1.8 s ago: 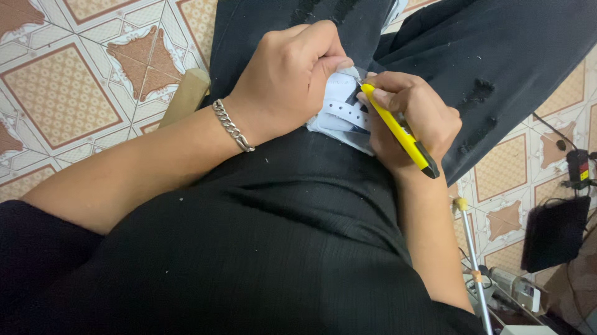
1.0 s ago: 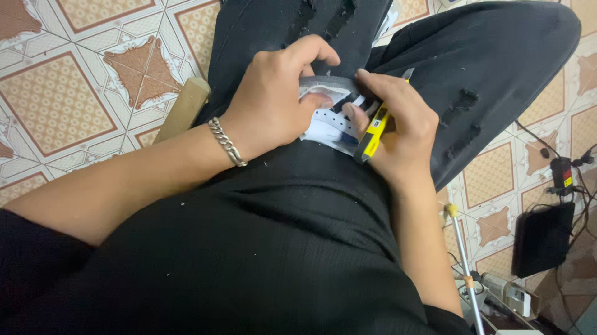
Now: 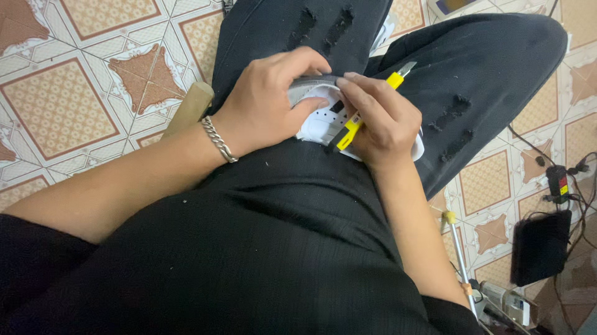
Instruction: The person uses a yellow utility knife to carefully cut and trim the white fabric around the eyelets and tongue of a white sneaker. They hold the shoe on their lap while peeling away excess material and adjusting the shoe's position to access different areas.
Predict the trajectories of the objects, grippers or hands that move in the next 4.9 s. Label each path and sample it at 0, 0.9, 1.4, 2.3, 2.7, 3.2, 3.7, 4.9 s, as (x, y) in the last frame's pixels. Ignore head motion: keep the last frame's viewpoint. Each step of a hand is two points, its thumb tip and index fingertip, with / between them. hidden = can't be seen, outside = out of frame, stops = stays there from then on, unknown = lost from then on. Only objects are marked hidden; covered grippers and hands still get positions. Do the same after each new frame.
white sneaker with black stripes: (328, 114) (314, 114) (317, 114) (371, 86) (389, 142) (402, 201) (429, 218) (416, 216)
yellow utility knife: (369, 108) (358, 103) (354, 105) (433, 115) (509, 159) outside outside outside
left hand: (324, 101)/(324, 75) (312, 94)/(323, 68) (314, 69)/(300, 84) (351, 70)/outside outside (539, 60)/(538, 9) outside/(572, 8) (561, 79)/(547, 26)
right hand: (345, 91)/(340, 84) (335, 89)/(326, 90) (336, 89)/(329, 91) (431, 63)/(435, 59) (543, 73)/(524, 53) (516, 149)/(542, 123) (572, 327)/(583, 245) outside/(571, 237)

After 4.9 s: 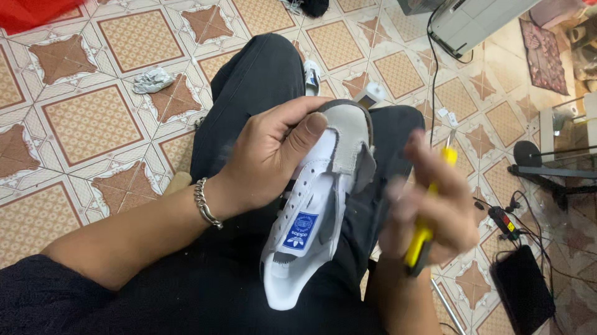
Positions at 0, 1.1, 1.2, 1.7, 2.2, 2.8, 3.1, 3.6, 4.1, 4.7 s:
white sneaker with black stripes: (312, 200) (354, 167) (356, 160) (332, 193) (351, 198) (337, 190) (328, 196) (317, 193) (322, 189) (310, 185)
yellow utility knife: (430, 209) (435, 179) (456, 194) (430, 211) (397, 223) (391, 221) (398, 240) (390, 239) (378, 223) (384, 226)
left hand: (320, 122)/(341, 110) (339, 190)/(348, 134) (339, 176)/(358, 126) (317, 184)/(341, 167) (364, 210)/(368, 186) (328, 190)/(315, 182) (336, 216)/(305, 185) (331, 198)/(302, 186) (334, 200)/(302, 190) (344, 206)/(349, 212)
right hand: (403, 198)/(395, 198) (412, 150)/(439, 120) (423, 148)/(443, 124) (427, 186)/(429, 178) (382, 199)/(387, 192) (384, 199)/(384, 193) (382, 214)/(387, 204) (362, 223)/(383, 208) (350, 222)/(357, 206) (353, 226)/(366, 218)

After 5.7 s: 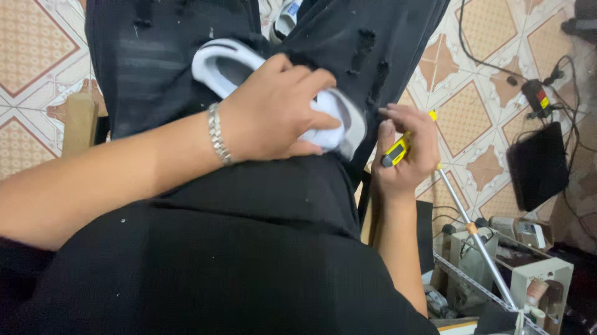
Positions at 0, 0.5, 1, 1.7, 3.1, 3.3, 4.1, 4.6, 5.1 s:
white sneaker with black stripes: (278, 98) (268, 98) (260, 81) (266, 33) outside outside outside outside outside
yellow utility knife: (403, 144) (382, 142) (460, 65) hidden hidden hidden hidden hidden hidden
left hand: (318, 152)/(331, 128) (304, 120)/(311, 120) (377, 149)/(354, 88) outside outside outside outside outside outside
right hand: (391, 122)/(388, 116) (359, 119)/(361, 107) (474, 34)/(454, 35) outside/(417, 5) outside outside outside outside outside

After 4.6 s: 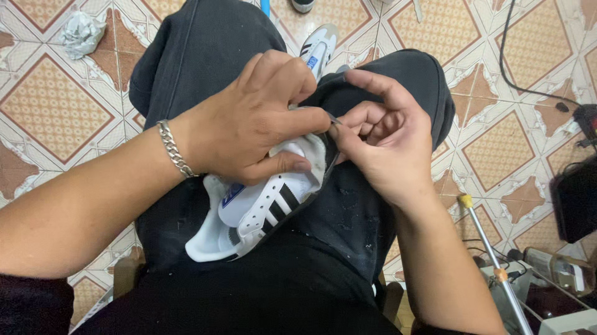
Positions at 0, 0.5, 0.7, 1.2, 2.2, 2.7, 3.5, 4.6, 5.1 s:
white sneaker with black stripes: (269, 194) (261, 186) (261, 185) (257, 170) (247, 151) (249, 151) (249, 154) (331, 189) (274, 178)
left hand: (314, 168)/(309, 129) (298, 142)/(291, 124) (288, 121)/(281, 122) (256, 110)/(280, 101) (241, 96)/(263, 99) (240, 95)/(261, 100) (243, 98)/(255, 111) (351, 224)/(315, 227) (305, 125)/(296, 150)
right hand: (331, 125)/(349, 76) (308, 101)/(296, 92) (308, 95)/(290, 80) (286, 77)/(276, 75) (275, 63)/(265, 66) (275, 60)/(266, 62) (275, 61)/(266, 64) (355, 187)/(362, 169) (330, 92)/(321, 95)

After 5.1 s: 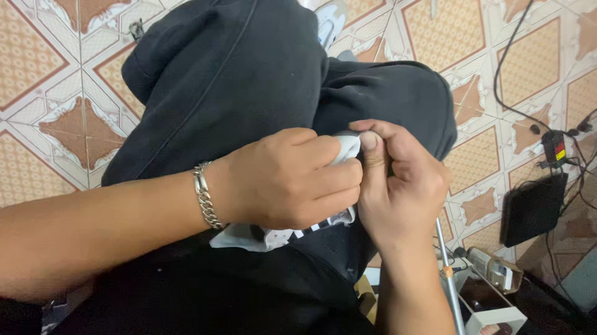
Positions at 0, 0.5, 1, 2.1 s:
white sneaker with black stripes: (294, 219) (296, 190) (290, 195) (340, 248)
left hand: (341, 169)/(322, 190) (335, 159)/(320, 174) (325, 159)/(315, 177) (377, 232)/(375, 180)
right hand: (372, 131)/(357, 128) (350, 103)/(336, 106) (344, 99)/(330, 106) (493, 74)/(538, 64)

